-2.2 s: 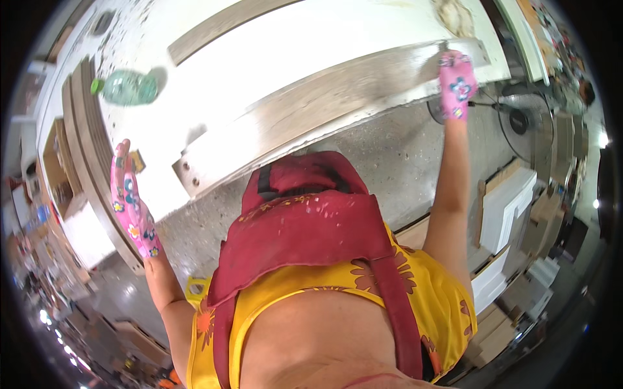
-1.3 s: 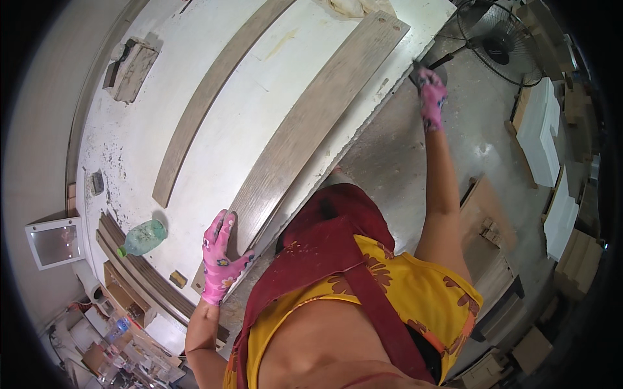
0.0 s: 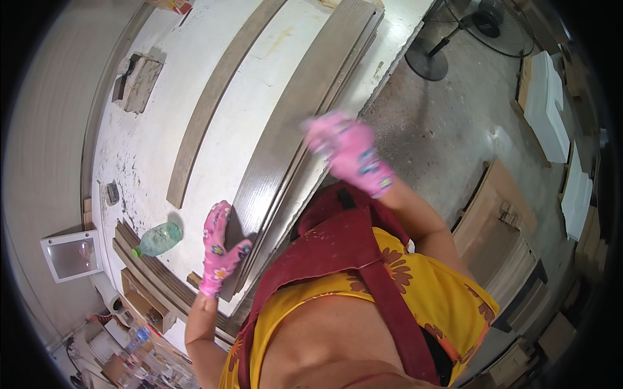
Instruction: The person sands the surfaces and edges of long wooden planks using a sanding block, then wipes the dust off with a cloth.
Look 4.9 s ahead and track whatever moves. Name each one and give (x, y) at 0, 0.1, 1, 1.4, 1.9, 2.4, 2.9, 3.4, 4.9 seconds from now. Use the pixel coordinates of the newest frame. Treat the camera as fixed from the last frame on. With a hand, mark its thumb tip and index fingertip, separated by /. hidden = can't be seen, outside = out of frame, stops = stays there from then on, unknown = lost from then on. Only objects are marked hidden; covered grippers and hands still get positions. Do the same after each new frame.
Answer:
long grey-brown wooden plank: (282, 131) (284, 125) (294, 142) (288, 172) (288, 172) (288, 172) (288, 172) (288, 146) (252, 105)
small flat metal scraper blade: (306, 124) (302, 128) (259, 186) (300, 92) (239, 177) hidden hidden hidden (428, 56)
left hand: (252, 242)/(228, 206) (265, 248)/(231, 206) (262, 239)/(221, 208) (172, 302)/(161, 294) (186, 315)/(174, 308) (184, 312)/(172, 306) (182, 296)/(168, 282) (273, 238)/(223, 188) (219, 207)/(190, 167)
right hand: (321, 139)/(314, 135) (284, 172)/(276, 168) (281, 175)/(279, 172) (310, 110)/(316, 101) (250, 199)/(260, 196) (237, 284)/(242, 280) (279, 155)/(284, 150) (293, 108)/(289, 102) (428, 63)/(432, 63)

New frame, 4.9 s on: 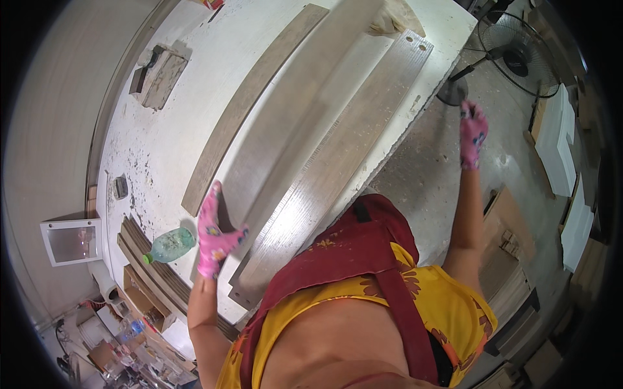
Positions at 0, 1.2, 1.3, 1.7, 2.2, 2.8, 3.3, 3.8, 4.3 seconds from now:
long grey-brown wooden plank: (280, 117) (235, 104) stops
long grey-brown wooden plank: (331, 160) (331, 160) (344, 138) (330, 157) (323, 169) (323, 169) (323, 169) (323, 169) (323, 153)
small flat metal scraper blade: (464, 94) (285, 195) (299, 166) (439, 24) (262, 237) (232, 301) (272, 235) (337, 132) (333, 93)
left hand: (243, 225)/(217, 182) (288, 235)/(267, 182) (293, 258)/(269, 211) (288, 259)/(265, 225) (247, 259)/(214, 227) (181, 319)/(167, 307) (195, 318)/(182, 310) (206, 307)/(188, 294) (311, 257)/(286, 215)
right hand: (464, 102)/(466, 101) (316, 197)/(311, 188) (327, 168)/(323, 160) (446, 29)/(447, 29) (291, 228)/(286, 220) (249, 296)/(246, 293) (263, 282)/(266, 285) (352, 155)/(353, 148) (356, 104)/(357, 103)

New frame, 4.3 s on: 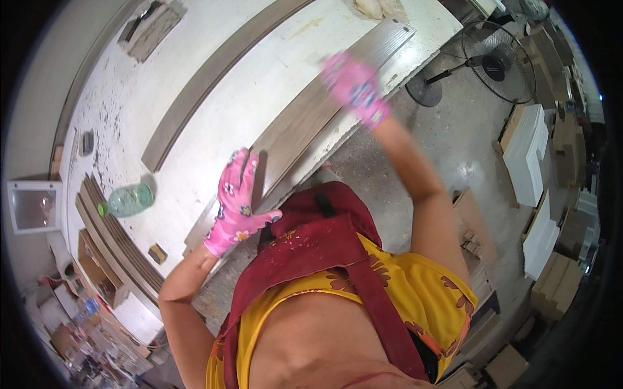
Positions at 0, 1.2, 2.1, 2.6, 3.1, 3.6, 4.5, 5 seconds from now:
long grey-brown wooden plank: (295, 124) (290, 128) (298, 125) (294, 138) (294, 138) (294, 138) (242, 62) (224, 54)
small flat metal scraper blade: (317, 60) (408, 105) (399, 18) hidden hidden hidden (404, 132) (404, 150)
left hand: (276, 211)/(257, 157) (239, 197)/(245, 166) (256, 212)/(240, 164) (146, 207)/(134, 173) (125, 262)/(114, 243) (230, 216)/(202, 170) (218, 120)/(200, 74) (208, 88)/(196, 52)
right hand: (337, 72)/(338, 73) (406, 114)/(406, 109) (404, 21)/(407, 20) (250, 205)/(244, 200) (214, 269)/(209, 264) (332, 81)/(334, 79) (405, 137)/(405, 135) (405, 154)/(405, 153)

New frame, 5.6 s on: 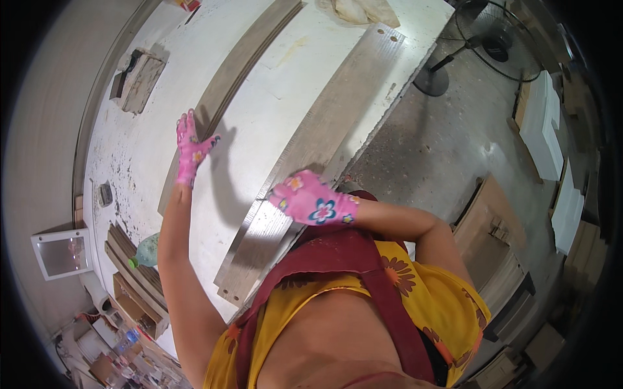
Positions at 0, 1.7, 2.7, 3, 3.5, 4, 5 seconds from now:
long grey-brown wooden plank: (311, 148) (311, 148) (313, 132) (307, 145) (298, 137) (298, 153) (298, 153)
small flat metal scraper blade: (261, 199) hidden (276, 178) (431, 28) (404, 104) (365, 123) hidden
left hand: (214, 135)/(189, 109) (191, 308)/(177, 295) (287, 248)/(247, 206) (276, 239)/(260, 202) (258, 251)/(253, 211) (266, 236)/(233, 196) (206, 245)/(194, 210)
right hand: (284, 207)/(278, 201) (235, 302)/(231, 297) (298, 166)/(298, 158) (433, 34)/(434, 37) (407, 112)/(408, 108) (374, 134)/(366, 128) (274, 201)/(277, 195)

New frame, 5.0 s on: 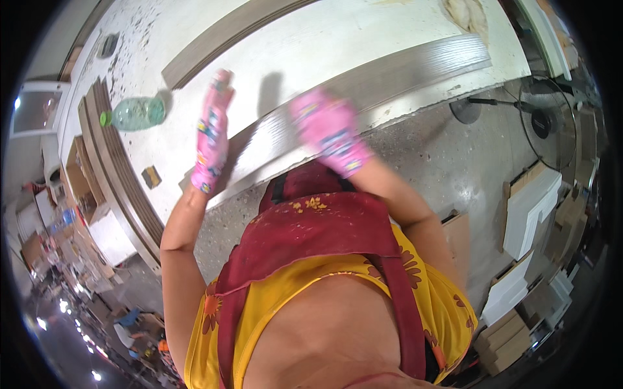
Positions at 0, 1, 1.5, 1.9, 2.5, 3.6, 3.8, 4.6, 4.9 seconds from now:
long grey-brown wooden plank: (336, 89) (336, 89) (329, 100) (311, 26) outside (265, 2) stops
long grey-brown wooden plank: hidden hidden hidden (349, 96) (349, 96) (320, 110) (335, 91) (330, 96) (330, 96)
small flat metal scraper blade: hidden hidden (475, 105) (458, 133) (454, 143) (320, 99) (289, 94) (427, 60) (468, 58)
left hand: (220, 115)/(222, 74) (132, 168)/(127, 128) (318, 137)/(331, 78) (277, 63)/(280, 7) (267, 15)/outside (236, 186)/(232, 137) (242, 176)/(229, 128) (147, 173)/(134, 147) (243, 169)/(225, 113)
right hand: (306, 113)/(311, 109) (273, 128)/(271, 120) (473, 112)/(476, 114) (457, 142)/(458, 139) (453, 151)/(456, 148) (456, 60)/(460, 56) (303, 114)/(304, 109) (220, 167)/(221, 160) (462, 64)/(468, 68)

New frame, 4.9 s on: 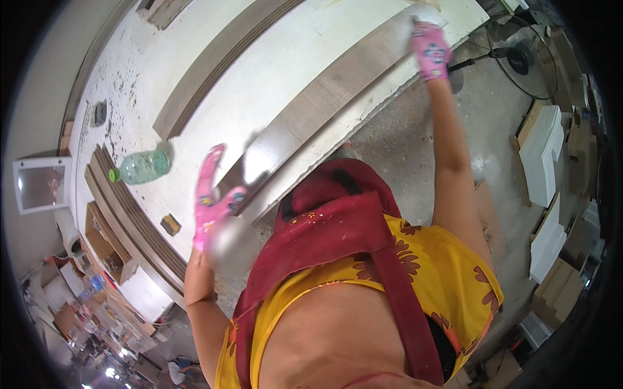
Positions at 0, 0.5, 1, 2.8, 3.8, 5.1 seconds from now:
long grey-brown wooden plank: (311, 105) (319, 98) (319, 93) (328, 89) (292, 129) (277, 152)
small flat metal scraper blade: (415, 20) (409, 109) (401, 81) (438, 16) (220, 176) hidden
left hand: (249, 192)/(218, 148) (272, 124)/(261, 95) (279, 163)/(267, 110) (280, 164)/(267, 119) (159, 227)/(145, 216) (204, 224)/(211, 219)
right hand: (412, 28)/(419, 30) (410, 114)/(410, 114) (403, 87)/(404, 82) (440, 21)/(441, 23) (235, 185)/(245, 185) (245, 220)/(240, 218)

